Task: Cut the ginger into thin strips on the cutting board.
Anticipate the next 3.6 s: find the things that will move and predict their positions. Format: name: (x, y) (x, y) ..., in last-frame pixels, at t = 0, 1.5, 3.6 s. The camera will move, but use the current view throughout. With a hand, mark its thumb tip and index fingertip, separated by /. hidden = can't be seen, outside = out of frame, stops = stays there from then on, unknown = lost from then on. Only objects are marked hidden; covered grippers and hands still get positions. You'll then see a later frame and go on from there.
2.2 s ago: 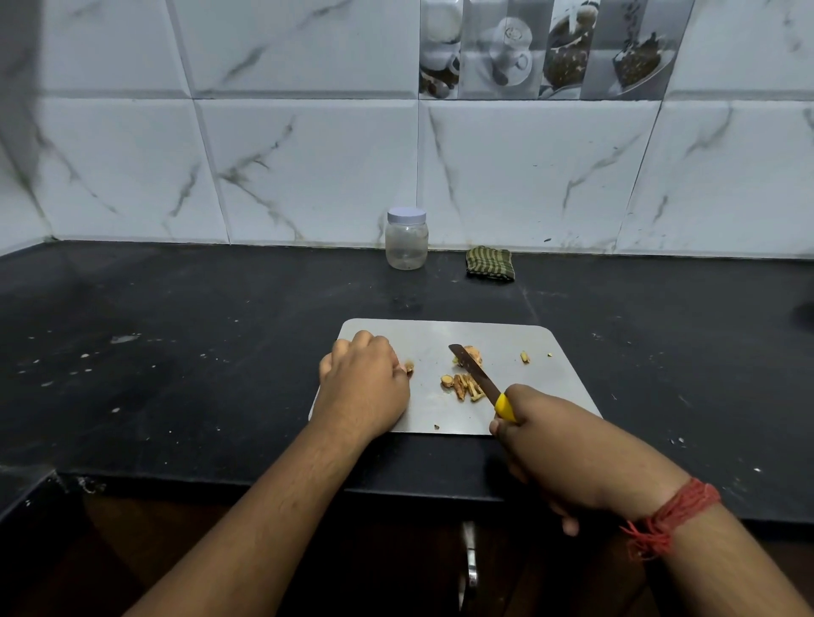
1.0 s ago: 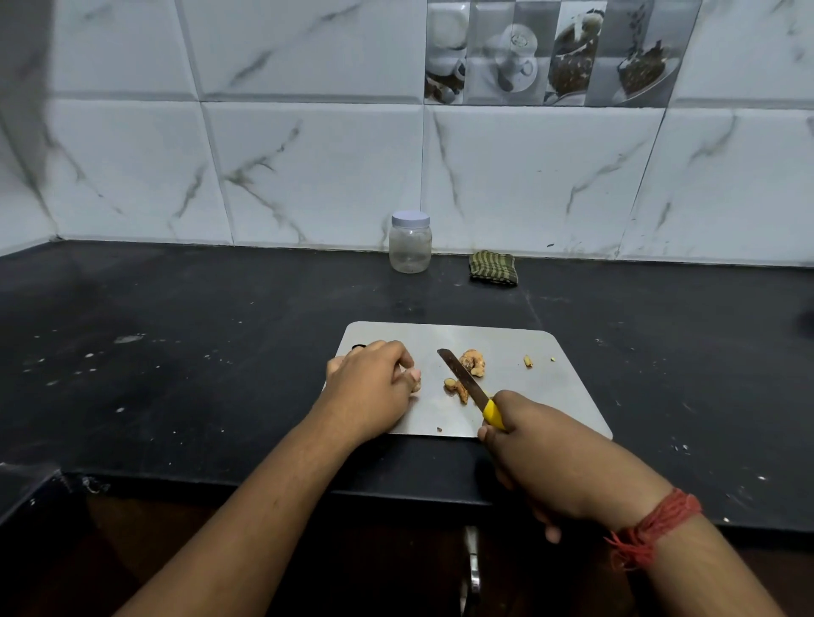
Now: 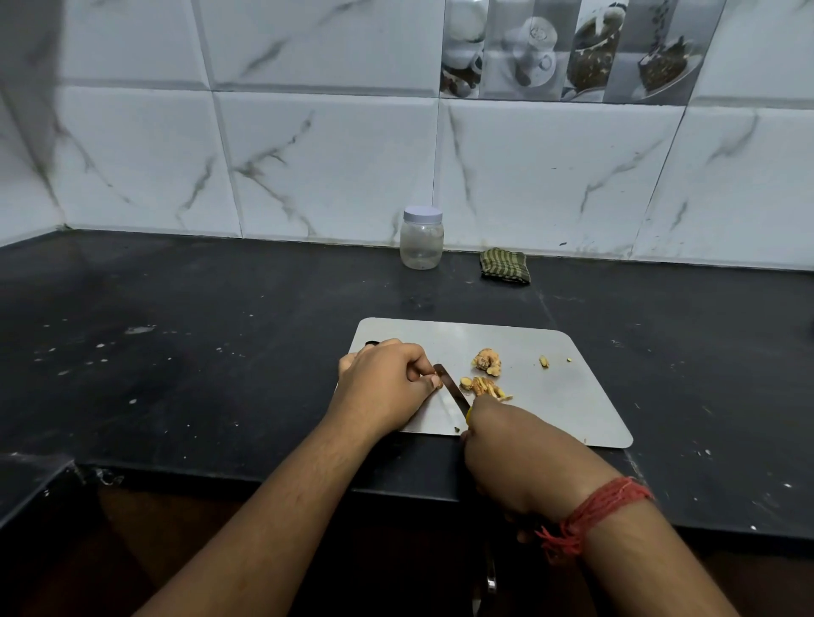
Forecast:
yellow-handled knife: (468, 411) (528, 412) (483, 421)
left hand: (440, 367)/(430, 375) (434, 363)/(446, 363) (429, 367)/(426, 371)
right hand: (479, 441)/(482, 425) (521, 422)/(537, 444) (502, 446)/(498, 452)

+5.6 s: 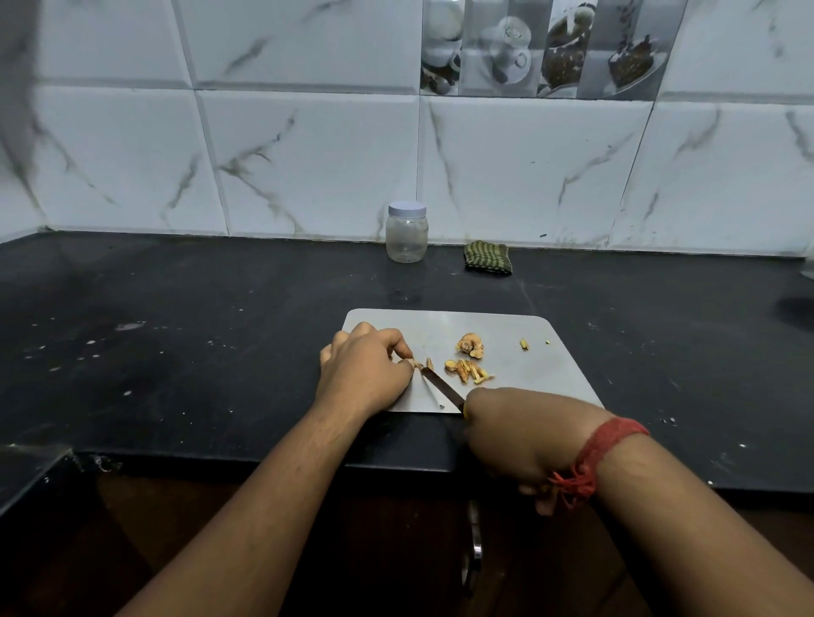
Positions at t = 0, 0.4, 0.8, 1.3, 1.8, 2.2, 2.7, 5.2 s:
yellow-handled knife: hidden (501, 378) (514, 369) (521, 367) (529, 366) (526, 367) (515, 380) hidden
small ginger piece: (418, 365) (421, 364) (430, 369) (453, 369) (450, 371) (433, 369) stops
left hand: (407, 352)/(411, 356) (422, 352)/(416, 359) (429, 359)/(428, 366) (458, 361)/(451, 366) (453, 365)/(454, 364) (433, 356)/(439, 351) (434, 357)/(432, 352) (437, 360)/(431, 369)

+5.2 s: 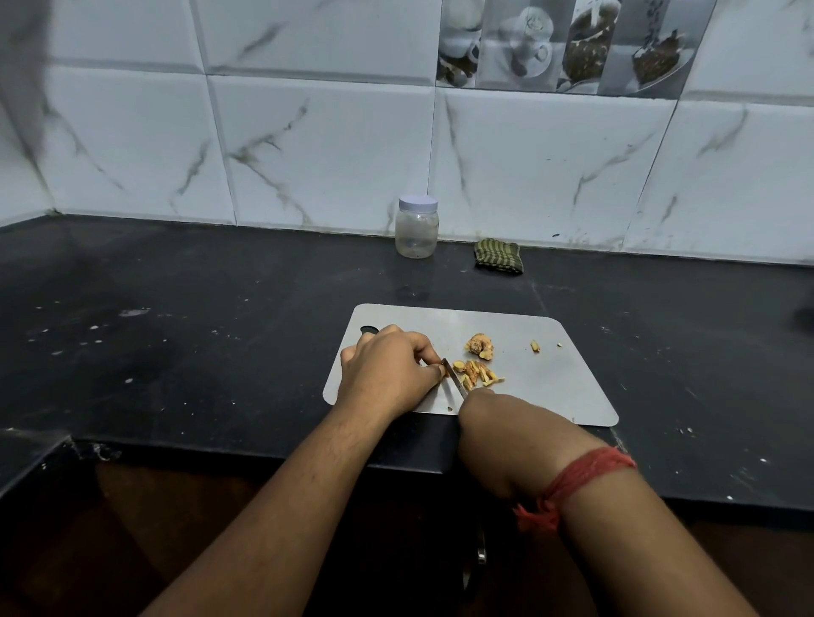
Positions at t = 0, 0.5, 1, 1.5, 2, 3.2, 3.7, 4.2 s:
yellow-handled knife: hidden hidden (503, 411) (518, 386) (525, 389) (477, 402) (476, 402) (514, 417)
left hand: (445, 357)/(439, 367) (449, 359)/(440, 365) (441, 353)/(441, 359) (437, 357)/(433, 362) (442, 355)/(442, 345) (438, 361)/(437, 367) stops

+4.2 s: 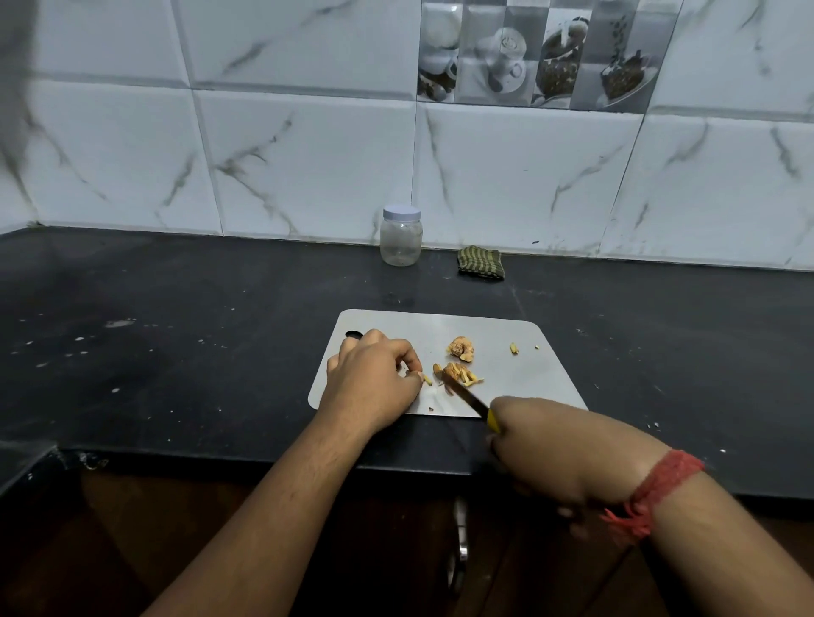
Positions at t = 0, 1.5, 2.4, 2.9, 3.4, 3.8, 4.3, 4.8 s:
yellow-handled knife: (490, 416) (499, 391) (464, 393) (469, 400) (476, 408) (462, 397) (443, 391) (468, 413)
left hand: (418, 364)/(421, 367) (427, 359)/(428, 351) (426, 357)/(425, 359) stops
right hand: (496, 436)/(507, 447) (490, 400)/(502, 415) (480, 418)/(475, 422) unknown

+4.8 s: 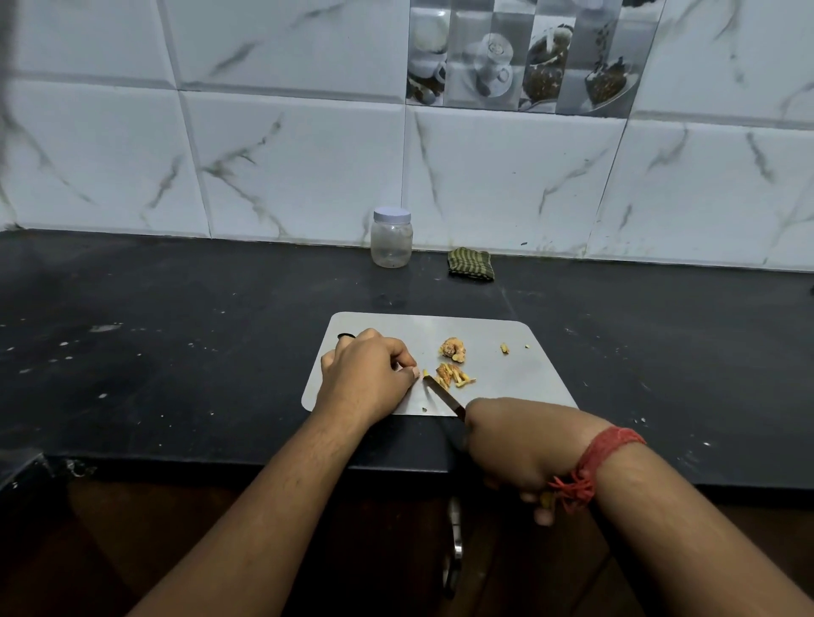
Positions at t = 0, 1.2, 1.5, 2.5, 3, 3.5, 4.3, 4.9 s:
yellow-handled knife: (462, 412) (477, 396) (451, 404) (425, 410) (441, 418) (459, 427) (546, 376) (576, 317)
small ginger piece: (421, 373) (395, 376) (395, 376) (398, 379) (395, 380) (398, 380) hidden hidden
left hand: (417, 359)/(415, 364) (399, 369)/(404, 364) (400, 369)/(398, 367) (400, 372)/(395, 383) (398, 373)/(392, 383) (398, 371)/(394, 378) (421, 362)/(421, 354) (449, 335)/(453, 314)
right hand: (477, 447)/(485, 463) (474, 402)/(459, 399) (455, 410)/(454, 416) (435, 437)/(432, 439) unknown

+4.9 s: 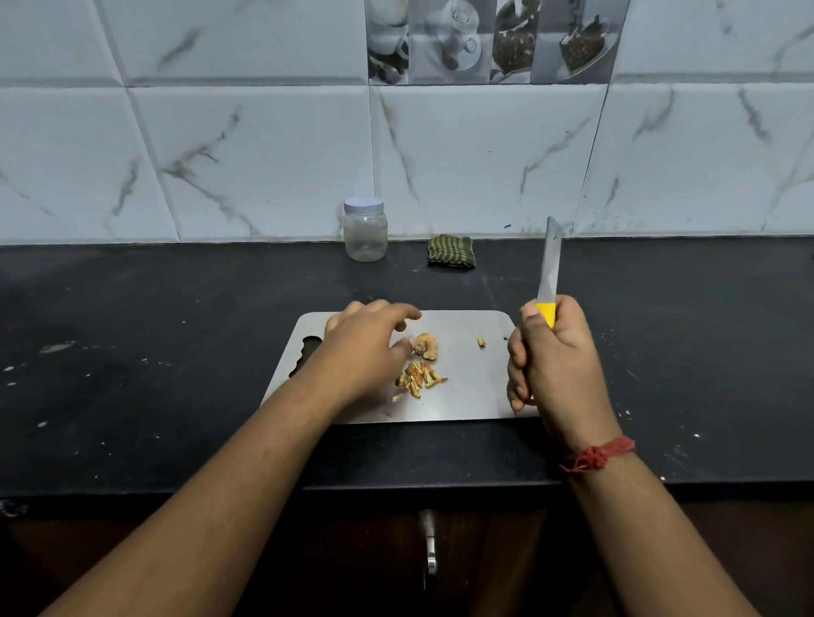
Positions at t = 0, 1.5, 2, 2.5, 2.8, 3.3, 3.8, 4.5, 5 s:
yellow-handled knife: (546, 307) (427, 372) (436, 398) (464, 440) (450, 401) (436, 402) (440, 409) (420, 390) (381, 377)
large curved ginger piece: (424, 346) (350, 357) (345, 357) (349, 357) (350, 356) (353, 359) stops
pile of ginger strips: (420, 378) (420, 378) (411, 379) (416, 375) (417, 369) (419, 370) (416, 371) (412, 365) (410, 365)
left hand: (416, 333)/(421, 309) (357, 349)/(332, 355) (345, 342)/(343, 339) (350, 341)/(346, 339) (351, 343)/(346, 338) (352, 343)/(346, 347) (352, 343)/(348, 345) (343, 345)/(350, 343) (359, 352)/(347, 352)
right hand: (531, 303)/(526, 319) (428, 377)/(410, 370) (452, 406)/(442, 412) (475, 445)/(465, 452) (467, 413)/(457, 412) (451, 411)/(444, 412) (454, 419)/(438, 416) (439, 399)/(429, 400) (401, 390)/(388, 388)

